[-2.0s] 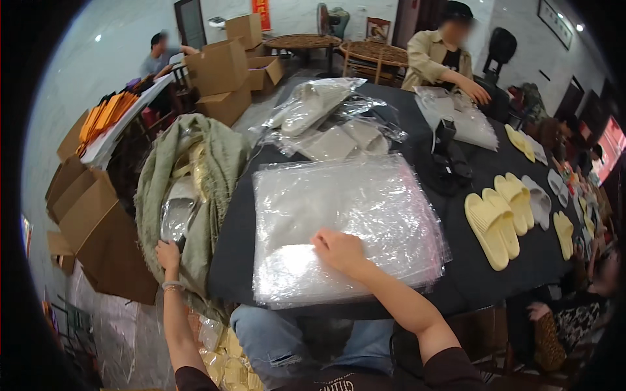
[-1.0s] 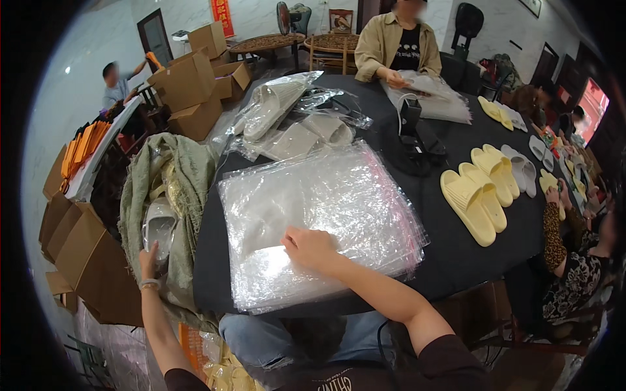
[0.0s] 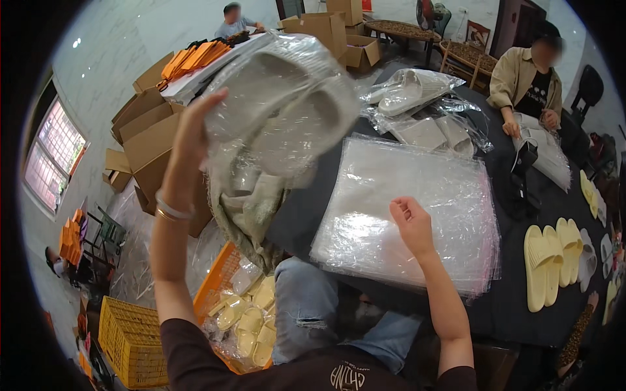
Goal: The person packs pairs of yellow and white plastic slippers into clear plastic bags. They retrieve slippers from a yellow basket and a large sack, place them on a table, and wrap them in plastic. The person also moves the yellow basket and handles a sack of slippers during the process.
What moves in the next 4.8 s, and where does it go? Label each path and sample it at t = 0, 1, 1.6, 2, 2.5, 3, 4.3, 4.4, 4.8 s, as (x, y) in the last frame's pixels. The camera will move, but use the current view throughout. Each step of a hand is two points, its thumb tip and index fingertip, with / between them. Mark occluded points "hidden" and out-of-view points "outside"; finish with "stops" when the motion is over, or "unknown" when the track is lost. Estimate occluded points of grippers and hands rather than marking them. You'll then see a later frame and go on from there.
pair of light grey slippers: (279, 103) (399, 203) (399, 203) (399, 203) (399, 203) (406, 198) (379, 175) (358, 183) (359, 203)
clear plastic bag: (279, 109) (407, 200) (415, 208) (419, 212) (406, 204) (407, 202) (451, 183) (442, 183) (421, 195)
left hand: (221, 93)/(231, 93) (444, 318)/(457, 296) (361, 241)/(348, 211) (365, 244)/(350, 215) (362, 242)/(343, 213) (362, 244)/(347, 218) (352, 171)/(347, 164) (352, 178)/(351, 164) (365, 190)/(364, 171)
right hand: (393, 209)/(396, 199) (518, 195)/(498, 176) (473, 164)/(471, 180) (507, 183)/(495, 185) (430, 205)/(433, 184) (421, 204)/(415, 189) (403, 174)/(409, 165) (387, 175)/(390, 169) (371, 196)/(379, 192)

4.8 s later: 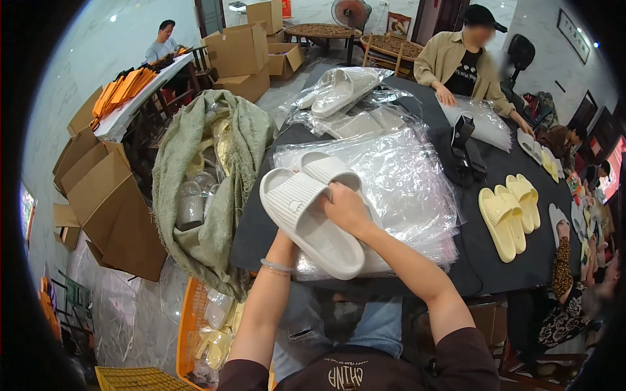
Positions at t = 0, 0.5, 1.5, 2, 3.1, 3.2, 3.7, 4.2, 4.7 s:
pair of light grey slippers: (313, 207) (398, 190) (430, 196) (486, 240) (497, 222) stops
clear plastic bag: (367, 186) (350, 200) (358, 205) (358, 205) (361, 207) (362, 207) (349, 212) stops
left hand: (312, 194)/(308, 176) (311, 191)/(297, 172) (344, 261)/(320, 220) unknown
right hand: (322, 198)/(327, 193) (401, 179)/(408, 178) (424, 184)/(429, 182) (486, 229)/(481, 225) (432, 198)/(443, 189) (432, 202)/(444, 189) (440, 206)/(451, 189) (422, 240)/(418, 212) (435, 228)/(431, 208)

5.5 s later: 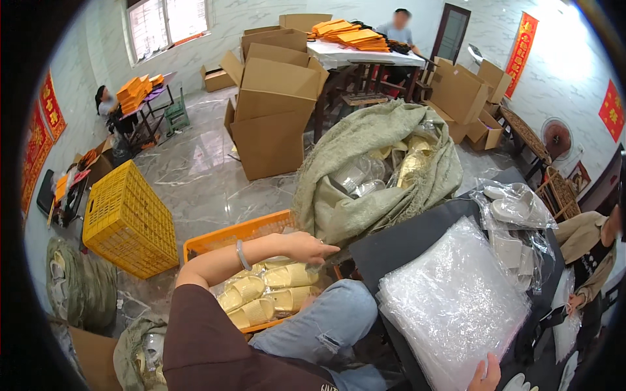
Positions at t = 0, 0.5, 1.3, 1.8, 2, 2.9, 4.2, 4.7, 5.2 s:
pair of light grey slippers: (360, 176) (360, 176) (360, 176) (360, 176) (370, 176) (365, 173) (497, 313) (463, 312) (463, 309)
clear plastic bag: (360, 176) (360, 176) (360, 176) (360, 176) (370, 176) (366, 173) (499, 318) (463, 315) (462, 315)
left hand: (318, 260)/(333, 245) (148, 181)/(123, 175) (291, 201)/(286, 200) (346, 171)/(334, 168) (351, 180)/(335, 171) (349, 184)/(345, 165) (446, 278)/(453, 282) (416, 306)/(432, 302) (454, 225)/(455, 216)
right hand: (484, 363)/(492, 356) (482, 333)/(494, 325) (471, 351)/(474, 343) (472, 348)/(474, 341) (472, 349)/(474, 342) (472, 348)/(474, 341) (509, 350)/(526, 339) (498, 357)/(500, 354) (509, 318)/(527, 307)

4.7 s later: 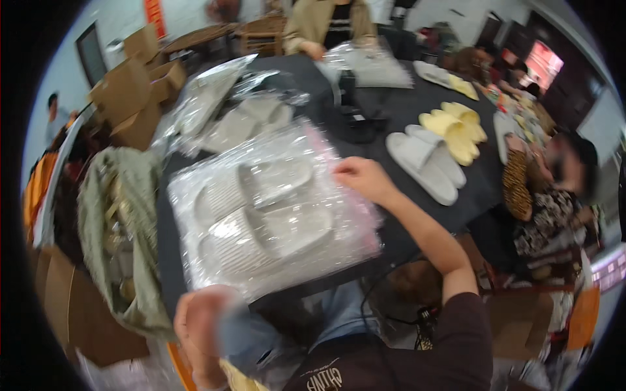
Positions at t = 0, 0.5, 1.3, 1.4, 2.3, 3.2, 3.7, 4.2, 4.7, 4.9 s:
pair of light grey slippers: (259, 215) (259, 210) (263, 215) (263, 215) (324, 183) (452, 78) (508, 103) (501, 114) (304, 145) (208, 243)
clear plastic bag: (266, 213) (267, 212) (270, 214) (268, 215) (246, 222) (242, 230) stops
left hand: (205, 307)/(208, 285) (173, 198)/(169, 190) (182, 234)/(179, 219) (189, 244)/(186, 227) (216, 249)/(201, 230) (233, 222)/(213, 200) (226, 226)/(206, 204) (236, 220)/(215, 200) (234, 222)/(208, 199) (234, 232)/(216, 209)
right hand: (336, 177)/(336, 171) (299, 150)/(297, 125) (312, 180)/(304, 155) (306, 201)/(290, 169) (327, 176)/(320, 165) (471, 80)/(464, 77) (496, 101)/(491, 108) (451, 77)/(443, 79) (311, 130)/(295, 133) (206, 219)/(206, 222)

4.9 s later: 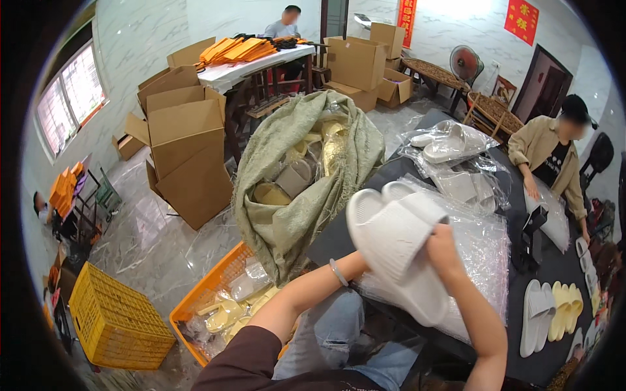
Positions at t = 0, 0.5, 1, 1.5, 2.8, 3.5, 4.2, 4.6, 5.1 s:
pair of light grey slippers: (401, 242) (442, 260) (472, 263) (469, 245) (467, 252) (469, 255) (394, 282) (453, 290) (512, 321)
clear plastic bag: (455, 264) (455, 264) (455, 264) (455, 264) (455, 264) (455, 264) (451, 257) (436, 259) (436, 259)
left hand: (412, 252)/(413, 226) (414, 244)/(407, 215) (418, 239)/(411, 208) (413, 223)/(412, 200) (410, 216)/(411, 196) (403, 271)/(406, 245) (385, 282)/(391, 248) (395, 288)/(401, 242) unknown
right hand: (424, 230)/(418, 230) (446, 247)/(449, 245) (471, 256)/(480, 254) (467, 235)/(470, 230) (466, 245)/(478, 238) (472, 247)/(482, 244) (400, 277)/(404, 265) (460, 280)/(465, 272) (523, 313)/(523, 306)

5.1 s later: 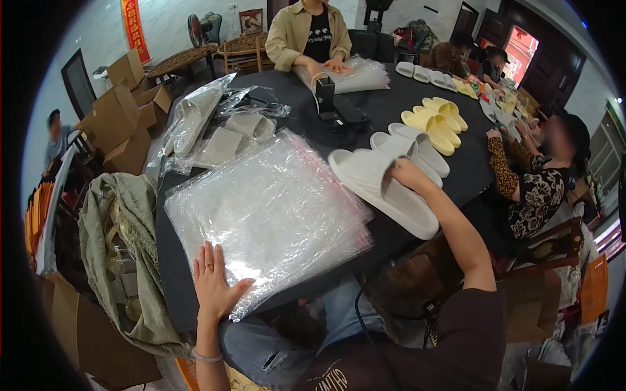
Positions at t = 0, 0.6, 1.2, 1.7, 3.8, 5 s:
pair of light grey slippers: (383, 186) (408, 156) (408, 153) (402, 157) stops
right hand: (384, 171)/(378, 166) (405, 149)/(408, 145) (414, 143)/(424, 133) (302, 144)/(302, 117) (244, 219)/(240, 224) (247, 223)/(243, 225)

